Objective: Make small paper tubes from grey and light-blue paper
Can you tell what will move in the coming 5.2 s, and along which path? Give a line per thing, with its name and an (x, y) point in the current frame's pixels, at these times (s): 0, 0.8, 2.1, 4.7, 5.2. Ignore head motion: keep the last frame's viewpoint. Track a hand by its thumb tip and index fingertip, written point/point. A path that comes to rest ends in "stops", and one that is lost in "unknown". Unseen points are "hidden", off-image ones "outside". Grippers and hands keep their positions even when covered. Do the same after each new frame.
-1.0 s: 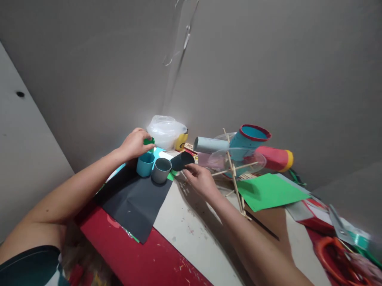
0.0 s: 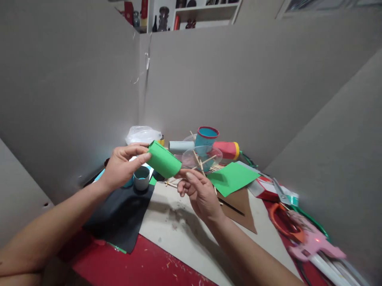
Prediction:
green paper tube: (164, 160) (234, 214) (237, 231) (226, 232) (220, 221)
left hand: (152, 156)/(151, 159) (213, 202)/(205, 213) (212, 205)/(209, 206) (210, 222)/(201, 230) (209, 206)/(197, 221)
right hand: (187, 172)/(177, 172) (249, 226)/(248, 245) (260, 229)/(254, 217) (224, 239)/(224, 237) unknown

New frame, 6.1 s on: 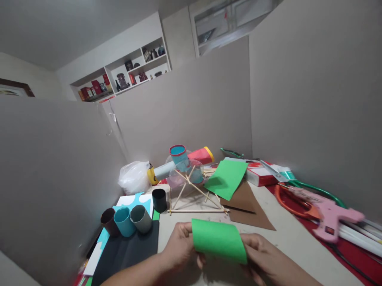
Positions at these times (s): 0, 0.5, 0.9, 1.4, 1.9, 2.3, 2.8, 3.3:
green paper tube: (218, 241) (213, 234) (214, 241) (221, 236) (216, 233) (130, 178) (124, 194) (126, 194)
left hand: (211, 240)/(212, 250) (208, 238)/(206, 251) (207, 243)/(204, 257) (206, 229)/(205, 248) (198, 225)/(197, 235) (123, 177)/(121, 182) (119, 182)/(115, 182) (163, 188)/(162, 187)
right hand: (224, 243)/(240, 270) (230, 242)/(246, 265) (226, 244)/(240, 265) (229, 240)/(241, 258) (229, 233)/(238, 257) (222, 248)/(228, 269) (221, 254)/(230, 275) (220, 256)/(233, 274)

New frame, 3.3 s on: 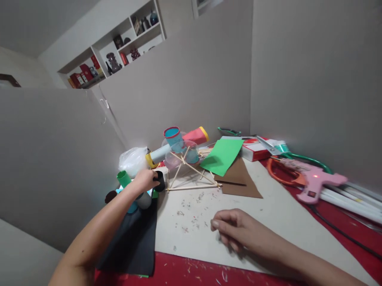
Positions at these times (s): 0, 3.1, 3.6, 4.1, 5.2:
black paper tube: (159, 181) (135, 180) stops
right hand: (208, 222)/(219, 235) (212, 218)/(226, 231) (210, 218)/(207, 231) (222, 267)/(214, 271) (209, 232)/(227, 248)

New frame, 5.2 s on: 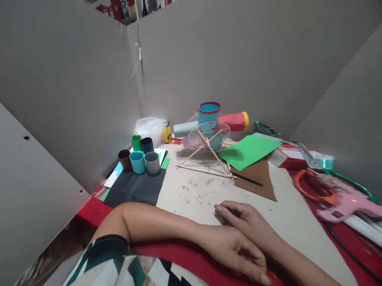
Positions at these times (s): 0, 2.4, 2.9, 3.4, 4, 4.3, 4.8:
light-blue paper tube: (138, 162) (138, 162) (138, 162) (140, 162) (142, 161) (145, 157) (195, 176)
grey paper tube: (152, 163) (154, 162) (169, 153) (173, 147) stops
brown paper tube: (125, 160) (125, 160) (125, 160) (127, 159) (129, 159) (131, 157) (179, 169)
left hand: outside/(259, 281) (154, 166)/(155, 158) (173, 155)/(170, 152) (144, 147)/(144, 144) (139, 164)/(137, 155) (140, 164)/(140, 164) (190, 182)/(190, 174)
right hand: (215, 206)/(226, 222) (212, 214)/(221, 230) unknown

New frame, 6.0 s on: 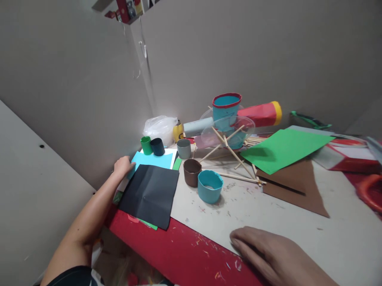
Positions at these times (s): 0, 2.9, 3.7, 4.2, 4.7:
light-blue paper tube: (210, 187) (205, 183) (233, 192) (235, 193) (246, 195)
light-blue paper sheet: (147, 162) hidden (295, 278) stops
left hand: (133, 164)/(130, 162) (204, 188)/(199, 195) (236, 200)/(231, 201) (228, 183)/(231, 179) (214, 192)/(220, 194)

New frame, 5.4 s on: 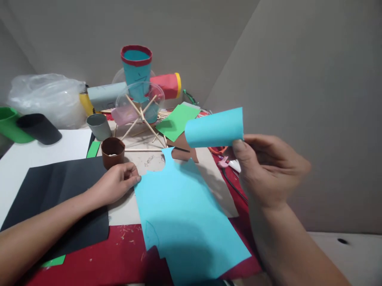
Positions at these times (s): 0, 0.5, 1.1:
light-blue paper tube: (215, 129) (233, 126) (222, 131)
left hand: (143, 178)/(136, 183) (146, 169)/(143, 166) (149, 178)/(147, 171)
right hand: (233, 143)/(234, 140) (248, 138)/(247, 140) (238, 143)/(238, 141)

